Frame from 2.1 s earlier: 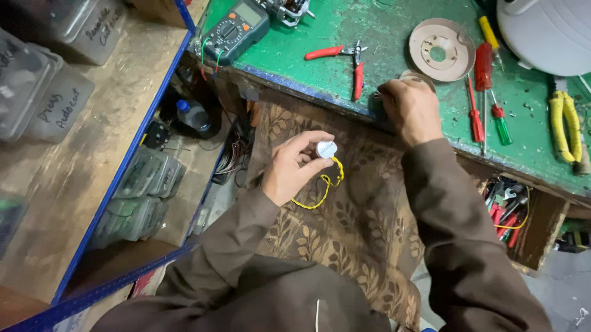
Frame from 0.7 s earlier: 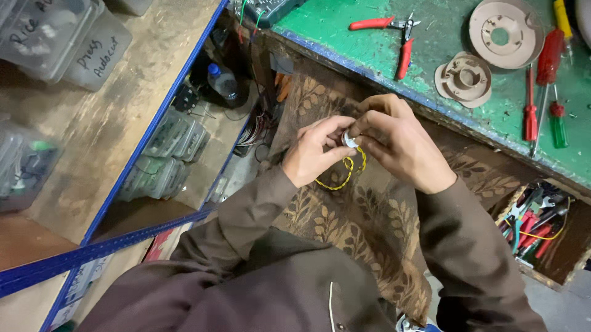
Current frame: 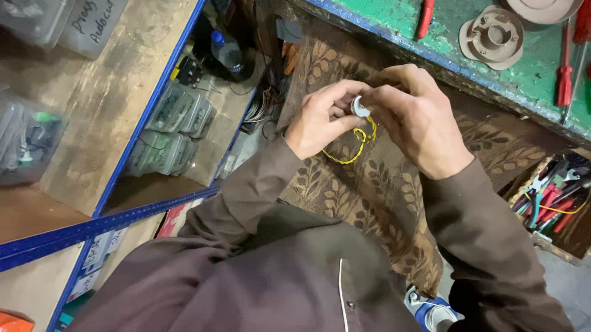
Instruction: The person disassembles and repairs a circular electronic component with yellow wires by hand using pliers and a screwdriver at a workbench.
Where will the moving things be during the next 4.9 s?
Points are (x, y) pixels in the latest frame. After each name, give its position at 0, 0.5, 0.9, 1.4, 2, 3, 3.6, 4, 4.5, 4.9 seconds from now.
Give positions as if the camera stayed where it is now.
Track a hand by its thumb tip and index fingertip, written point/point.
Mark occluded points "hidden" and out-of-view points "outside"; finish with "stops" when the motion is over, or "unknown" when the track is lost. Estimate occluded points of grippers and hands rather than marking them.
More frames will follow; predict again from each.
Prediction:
yellow twisted wire with white plug and black connector: (361, 113) (361, 114) (358, 114) (356, 113) (362, 116) (367, 119) (364, 119) (365, 122) stops
large red-handled screwdriver: (582, 32) (582, 32) (582, 32) (582, 32) (582, 32) (587, 25) outside (541, 138) (514, 136) (525, 121)
left hand: (367, 121)/(370, 87) (367, 122)/(371, 89) (362, 122)/(366, 88) (361, 122)/(362, 88) (365, 125)/(373, 97) (368, 128)/(377, 102) (366, 128)/(375, 103) (365, 130)/(376, 105) stops
right hand: (371, 105)/(367, 101) (372, 110)/(368, 103) (368, 112)/(367, 104) (365, 111)/(370, 92) (366, 114)/(375, 95) (568, 62)/(580, 66) outside (430, 128)/(442, 123) (418, 128)/(432, 125) (411, 121)/(419, 115)

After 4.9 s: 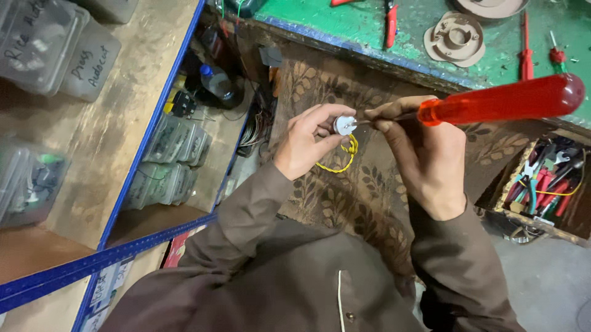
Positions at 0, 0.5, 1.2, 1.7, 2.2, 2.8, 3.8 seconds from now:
yellow twisted wire with white plug and black connector: (345, 130) (347, 134) (354, 142) (358, 142) (359, 140) (359, 137) (370, 133)
large red-handled screwdriver: (480, 106) (476, 104) (464, 86) (491, 92) (505, 112) (479, 117) outside
left hand: (346, 138)/(352, 115) (346, 143)/(355, 119) (357, 150)/(360, 121) (357, 149)/(362, 121) (359, 150)/(365, 123) (358, 145)/(367, 121) (369, 142)/(381, 119)
right hand: (381, 120)/(387, 113) (369, 121)/(382, 110) (368, 126)/(379, 116) (372, 131)/(377, 109) (390, 132)/(386, 110) (380, 129)/(376, 118) (498, 164)/(491, 151)

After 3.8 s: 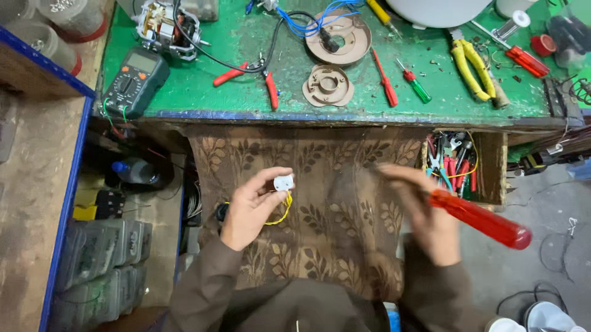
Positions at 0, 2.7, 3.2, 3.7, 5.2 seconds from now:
yellow twisted wire with white plug and black connector: (284, 186) (297, 183) (299, 192) (298, 161) (270, 207)
large red-handled screwdriver: (466, 213) (433, 184) stops
left hand: (286, 195)/(289, 171) (291, 187)/(290, 186) (293, 195)/(291, 196) (293, 168)/(292, 162) (236, 208)/(236, 187)

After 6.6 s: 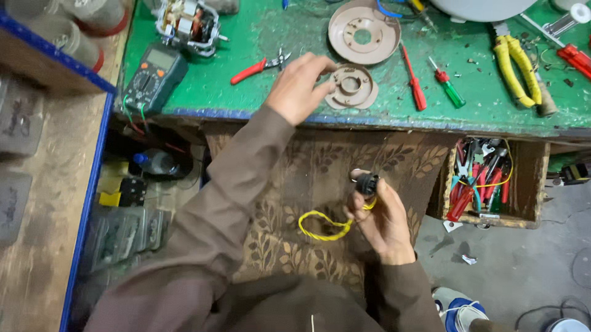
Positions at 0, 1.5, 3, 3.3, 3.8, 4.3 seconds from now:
yellow twisted wire with white plug and black connector: (356, 205) (329, 207) (316, 229) (315, 230) (305, 222) (297, 194)
small beige lobed plastic cover: (352, 87) (314, 143) (308, 168) (306, 169) (296, 174) (275, 175)
left hand: (333, 86)/(334, 71) (298, 158)/(309, 137) (300, 199)/(298, 164) (300, 201)/(297, 166) (300, 192)/(285, 167) (270, 173)/(262, 164)
right hand: (381, 182)/(354, 175) (349, 195)/(334, 179) (316, 192)/(317, 171) (315, 193)/(314, 173) (303, 196)/(304, 168) (306, 199)/(312, 176)

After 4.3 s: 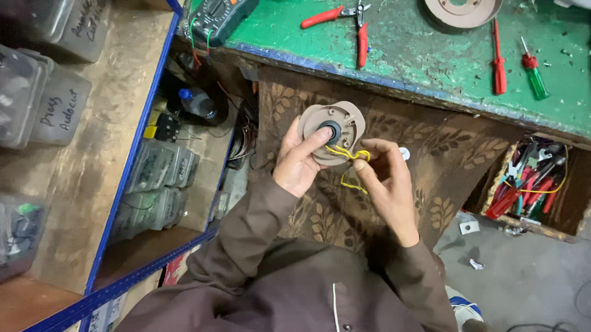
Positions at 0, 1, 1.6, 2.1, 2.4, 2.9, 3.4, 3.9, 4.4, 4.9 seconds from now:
yellow twisted wire with white plug and black connector: (351, 155) (356, 158) (356, 157) (352, 149) (360, 152) (362, 151) (369, 154) (363, 155) (363, 155) (367, 171)
small beige lobed plastic cover: (331, 132) (338, 145) (337, 144) (336, 140) (337, 141) (336, 141) (341, 143) (341, 146) (339, 146) (342, 161)
left hand: (331, 127)/(323, 117) (347, 144)/(335, 127) (349, 144)/(333, 129) (349, 141)/(332, 129) (352, 146)/(333, 134) (354, 150)/(333, 134) (353, 161)/(331, 136) (343, 165)/(325, 139) (356, 158)/(335, 135) (352, 169)/(346, 143)
right hand: (359, 162)/(369, 140) (359, 155)/(365, 147) (361, 159)/(363, 153) (361, 153)/(363, 153) (361, 155)/(364, 149) (364, 151)/(368, 148) (366, 157)/(378, 150) (375, 152)/(380, 150) (361, 160)/(372, 154) (365, 173)/(374, 165)

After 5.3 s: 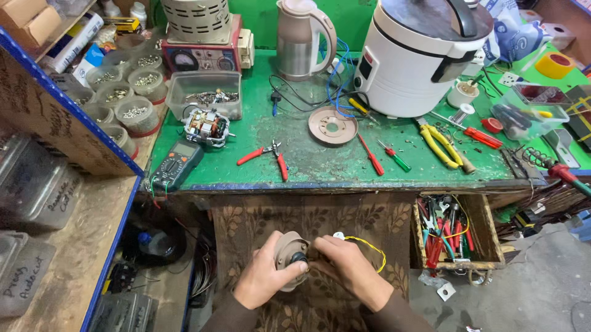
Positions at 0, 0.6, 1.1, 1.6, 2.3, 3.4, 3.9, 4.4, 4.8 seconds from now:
yellow twisted wire with white plug and black connector: (360, 242) (311, 252) (307, 250) (304, 254) (319, 247) (324, 241) (316, 240) (313, 236) (312, 235)
small beige lobed plastic cover: (292, 258) (291, 251) (288, 249) (279, 251) (285, 248) (284, 242) stops
large beige round base with center hole: (332, 125) (332, 125) (332, 125) (332, 125) (332, 125) (351, 149) (360, 178) (394, 244) (385, 253)
left hand: (304, 265)/(291, 248) (299, 252)/(291, 232) (301, 250)/(286, 238) (286, 251)/(279, 234) (281, 243)/(271, 210) (275, 233)/(283, 225) (278, 244)/(282, 228) (275, 240)/(280, 233) (254, 232)/(281, 232)
right hand: (308, 263)/(314, 257) (314, 255)/(318, 248) (315, 251)/(310, 247) (315, 256)/(316, 246) (327, 206)/(325, 190) (385, 167)/(377, 164) (390, 193)/(391, 198) (426, 246)/(420, 234) (415, 252)/(410, 236)

